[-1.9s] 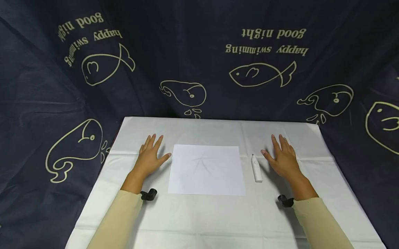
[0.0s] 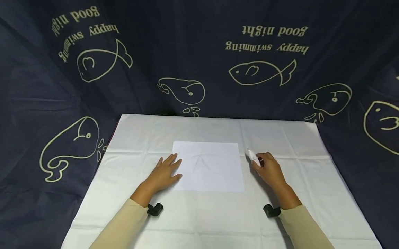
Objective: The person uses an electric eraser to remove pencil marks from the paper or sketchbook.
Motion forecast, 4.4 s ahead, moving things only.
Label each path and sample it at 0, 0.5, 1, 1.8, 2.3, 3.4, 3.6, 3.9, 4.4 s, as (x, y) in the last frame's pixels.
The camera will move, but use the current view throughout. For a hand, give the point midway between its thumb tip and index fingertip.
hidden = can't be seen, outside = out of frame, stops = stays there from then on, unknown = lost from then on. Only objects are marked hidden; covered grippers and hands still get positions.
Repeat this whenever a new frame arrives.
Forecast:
white electric eraser: (255, 160) (248, 164) (239, 169) (236, 173) stops
white paper sheet with pencil marks: (206, 166) (209, 162) (211, 160) stops
left hand: (185, 168) (189, 163) (192, 161) (192, 161) unknown
right hand: (258, 160) (250, 164) (240, 170) (237, 173) stops

